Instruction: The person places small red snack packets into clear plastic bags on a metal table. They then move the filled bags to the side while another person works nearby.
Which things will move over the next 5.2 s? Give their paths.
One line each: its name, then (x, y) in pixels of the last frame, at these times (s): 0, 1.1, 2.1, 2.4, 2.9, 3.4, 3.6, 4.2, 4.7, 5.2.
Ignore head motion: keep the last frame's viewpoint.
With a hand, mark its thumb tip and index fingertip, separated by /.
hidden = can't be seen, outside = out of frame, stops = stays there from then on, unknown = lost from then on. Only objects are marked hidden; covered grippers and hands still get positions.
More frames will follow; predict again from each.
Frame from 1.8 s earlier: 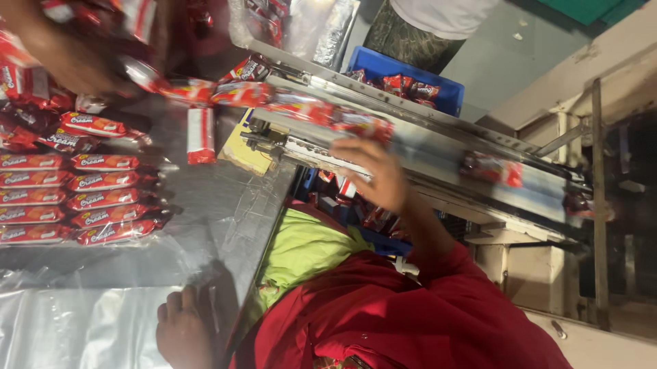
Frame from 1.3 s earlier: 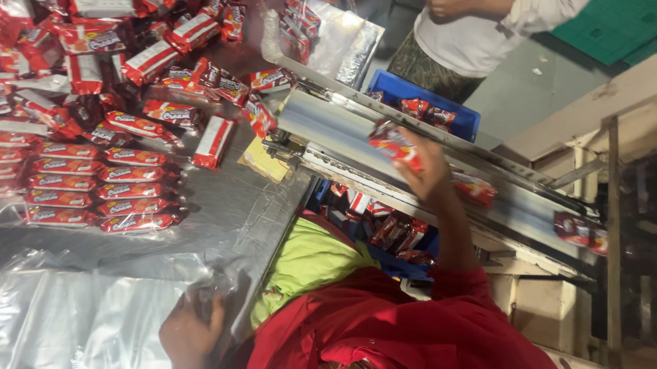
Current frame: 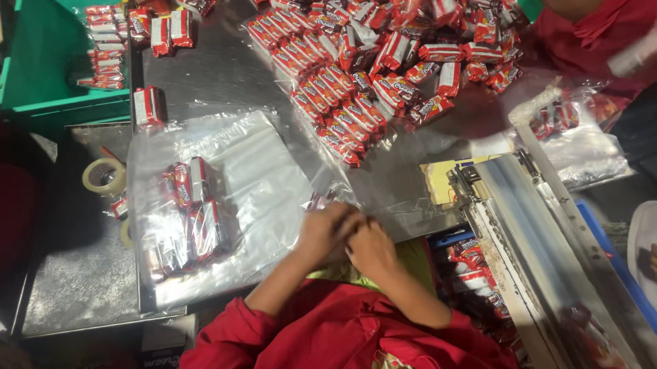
clear plastic bag: (328, 195) (361, 179) (357, 191) (348, 186) (361, 193) (363, 187) (371, 190) (360, 158) (366, 173) (369, 174)
bunch of red snack packets: (326, 203) (380, 181) stops
bunch of red snack packets: hidden hidden (387, 274) (377, 231) (387, 229) (351, 189) (356, 164) stops
bunch of red snack packets: hidden hidden hidden hidden hidden hidden hidden (575, 218) (620, 268) (587, 152)
left hand: (352, 218)/(346, 213) (358, 226)/(347, 217) (351, 202)/(349, 208) (344, 208)/(346, 209) (372, 232)/(374, 222) (383, 237)/(384, 233) (370, 228)/(378, 216) (356, 182)/(364, 168) (366, 202)/(373, 187) (374, 204)/(380, 188)
right hand: (351, 247)/(352, 234) (483, 219)/(511, 201) (404, 274)/(383, 270) (393, 237)/(379, 229) (364, 261)/(399, 219) (358, 240)/(379, 212) (394, 286)/(389, 255) (541, 235)/(588, 205) (593, 271)/(631, 247) (577, 172)/(576, 154)

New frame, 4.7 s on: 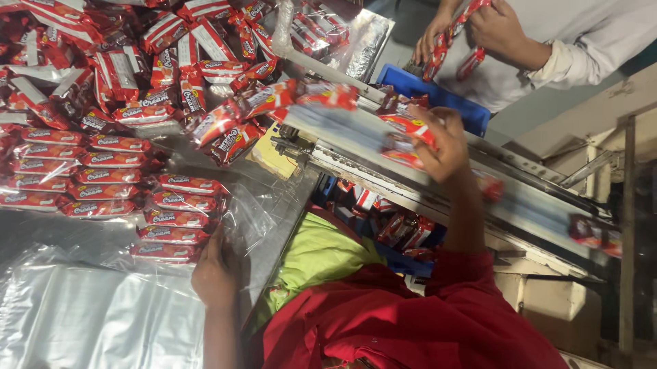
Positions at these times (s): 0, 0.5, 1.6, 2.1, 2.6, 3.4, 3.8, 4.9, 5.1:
clear plastic bag: (200, 220) (203, 220) (201, 222) (214, 221) (221, 201) (200, 209) (203, 218) (105, 201) (124, 201)
bunch of red snack packets: (413, 138) (331, 57) (265, 210) (244, 210) (241, 213) (241, 213) (241, 213) hidden hidden
bunch of red snack packets: hidden hidden hidden hidden hidden (434, 130) (339, 215) (136, 219) (147, 227)
left hand: (225, 242)/(219, 225) (234, 236)/(226, 219) (232, 239)/(227, 225) (288, 248)/(283, 239) (266, 239)/(236, 236) (255, 243)/(228, 245) (231, 254)/(229, 256) (258, 301)/(239, 297) (262, 296)/(245, 288)
right hand: (411, 144)/(413, 109) (343, 75)/(337, 57) (285, 172)/(268, 192) (258, 231)/(259, 203) (314, 256)/(303, 240) (432, 159)/(438, 121) (361, 224)/(346, 201) (154, 219)/(144, 188) (244, 204)/(236, 170)

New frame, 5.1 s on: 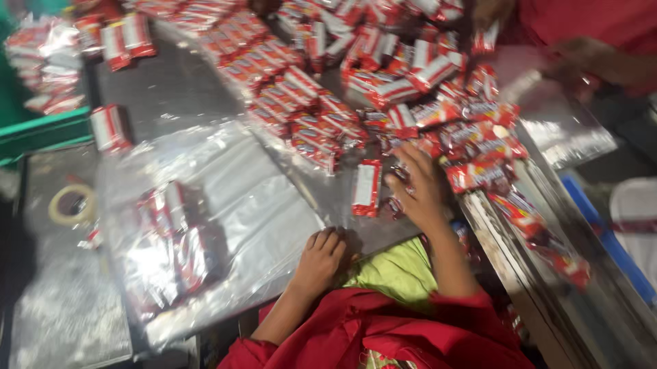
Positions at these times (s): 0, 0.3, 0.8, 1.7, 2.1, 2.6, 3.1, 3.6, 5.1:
clear plastic bag: hidden hidden hidden (353, 213) (371, 194) (346, 201) (357, 203) (350, 191) (371, 201)
bunch of red snack packets: hidden hidden hidden (455, 208) (533, 163) (352, 214) (380, 206) (371, 202) (378, 184)
left hand: (353, 259)/(346, 243) (359, 259)/(362, 245) (337, 256)/(332, 243) (335, 241)/(331, 228) (358, 230)/(356, 224) (324, 194)/(328, 196) (338, 230)/(336, 226) (363, 245)/(343, 233) (383, 252)/(379, 247)
right hand: (389, 183)/(402, 154) (438, 201)/(507, 176) (366, 146)/(370, 115) (437, 226)/(463, 200) (514, 196)/(546, 155) (363, 242)/(340, 227) (376, 221)/(393, 197) (371, 223)/(368, 202) (379, 239)/(400, 208)

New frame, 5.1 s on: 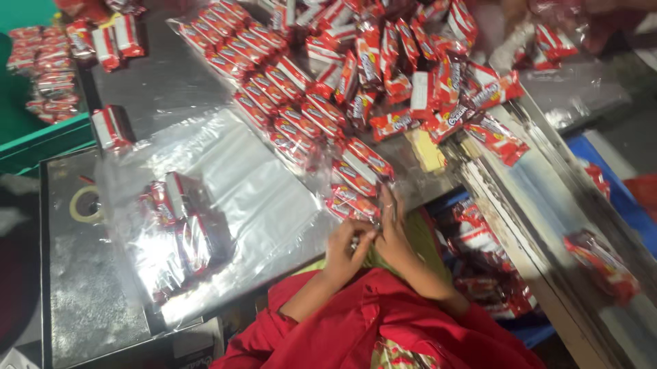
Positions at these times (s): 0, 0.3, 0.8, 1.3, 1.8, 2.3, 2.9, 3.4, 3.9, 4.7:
clear plastic bag: (357, 184) (351, 188) (351, 184) (341, 185) (352, 176) (357, 174) (356, 175) (354, 178) (349, 166) (241, 84)
bunch of red snack packets: (364, 167) (350, 162) (359, 155) (359, 155) (359, 155) (359, 155) (359, 155) (359, 155) hidden hidden
bunch of red snack packets: (352, 205) (329, 186) (339, 175) (339, 175) (339, 175) (339, 175) (339, 175) (339, 175) hidden hidden
bunch of red snack packets: hidden hidden hidden (553, 201) (477, 217) (380, 190) (378, 193) (378, 193) hidden hidden
bunch of red snack packets: hidden hidden hidden hidden hidden hidden (547, 206) (442, 256) (366, 192) hidden
left hand: (371, 235)/(367, 230) (390, 279)/(392, 274) (365, 222)/(364, 213) (363, 217)/(360, 210) (367, 192)/(367, 194) (388, 230)/(373, 218) (371, 222)/(353, 204) (359, 214)/(352, 212) (344, 237)/(344, 221) (278, 255)/(276, 231)
right hand: (370, 223)/(388, 189) (332, 217)/(349, 182) (520, 217)/(555, 181) (538, 226)/(567, 188) (489, 257)/(497, 200) (373, 203)/(390, 184) (544, 221)/(569, 190) (455, 269)/(447, 238) (374, 210)/(390, 184) (352, 175)/(354, 144)

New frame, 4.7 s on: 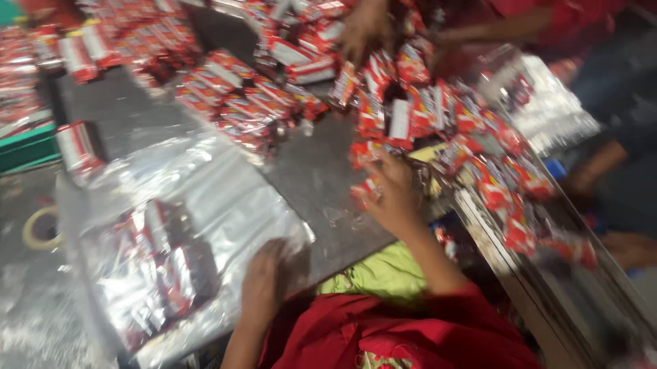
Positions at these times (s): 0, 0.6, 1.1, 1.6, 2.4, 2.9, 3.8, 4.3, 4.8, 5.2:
clear plastic bag: hidden hidden hidden (306, 202) (306, 192) (347, 182) (334, 184) (340, 194) (342, 188) (338, 183)
bunch of red snack packets: hidden (409, 190) (465, 191) (527, 171) (316, 207) (346, 186) (346, 186) (336, 172) (355, 164) (355, 164)
bunch of red snack packets: hidden hidden hidden hidden hidden hidden (358, 247) (319, 196) (313, 186) (313, 186)
bunch of red snack packets: hidden hidden hidden hidden hidden hidden hidden hidden (506, 173) (597, 206)
left hand: (280, 269)/(280, 245) (264, 270)/(258, 261) (282, 241)/(271, 243) (314, 233)/(313, 226) (305, 238)/(300, 227) (348, 227)/(334, 224) (326, 215)/(326, 217) (388, 276)/(390, 271) (357, 226)/(355, 221) (354, 224)/(348, 220)
right hand: (360, 193)/(365, 163) (385, 90)/(420, 59) (460, 217)/(489, 181) (512, 199)/(561, 152) (330, 220)/(321, 213) (361, 275)/(362, 246) (371, 244)/(357, 231) (325, 234)/(332, 205) (500, 184)/(521, 153) (549, 220)/(623, 188)

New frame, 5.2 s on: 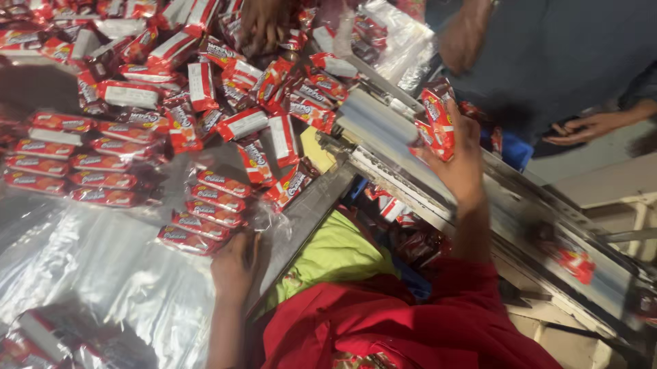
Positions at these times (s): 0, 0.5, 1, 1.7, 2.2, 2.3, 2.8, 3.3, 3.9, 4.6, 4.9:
clear plastic bag: (221, 210) (221, 209) (213, 202) (210, 210) (111, 165) (92, 164) (55, 166) stops
clear plastic bag: hidden hidden hidden hidden hidden hidden (182, 249) (181, 260) (194, 232) (212, 243) (215, 237)
bunch of red snack packets: (437, 123) (256, 219) (245, 205) (245, 205) hidden hidden hidden hidden hidden hidden hidden
bunch of red snack packets: hidden hidden (351, 119) (275, 252) (134, 177) (114, 181) hidden hidden hidden hidden hidden
bunch of red snack packets: hidden hidden hidden hidden hidden hidden (398, 130) (401, 138) (258, 243) (308, 218) (273, 269)
left hand: (257, 240)/(250, 239) (279, 252)/(275, 257) (261, 243)/(242, 248) (234, 250)/(235, 252) (215, 317)/(208, 301) (212, 305)/(204, 300) (219, 287)/(213, 269) (218, 286)/(205, 299) (243, 262)/(235, 253) (252, 277)/(244, 267) (259, 269)/(253, 256)
right hand: (414, 151)/(447, 99) (283, 229)/(287, 210) (343, 130)/(358, 91) (280, 255)/(275, 231) (151, 171)/(146, 163) (147, 180)/(152, 150) (385, 145)/(394, 106) (404, 154)/(412, 109) (277, 274)/(278, 217) (307, 255)/(327, 196) (283, 297)/(288, 249)

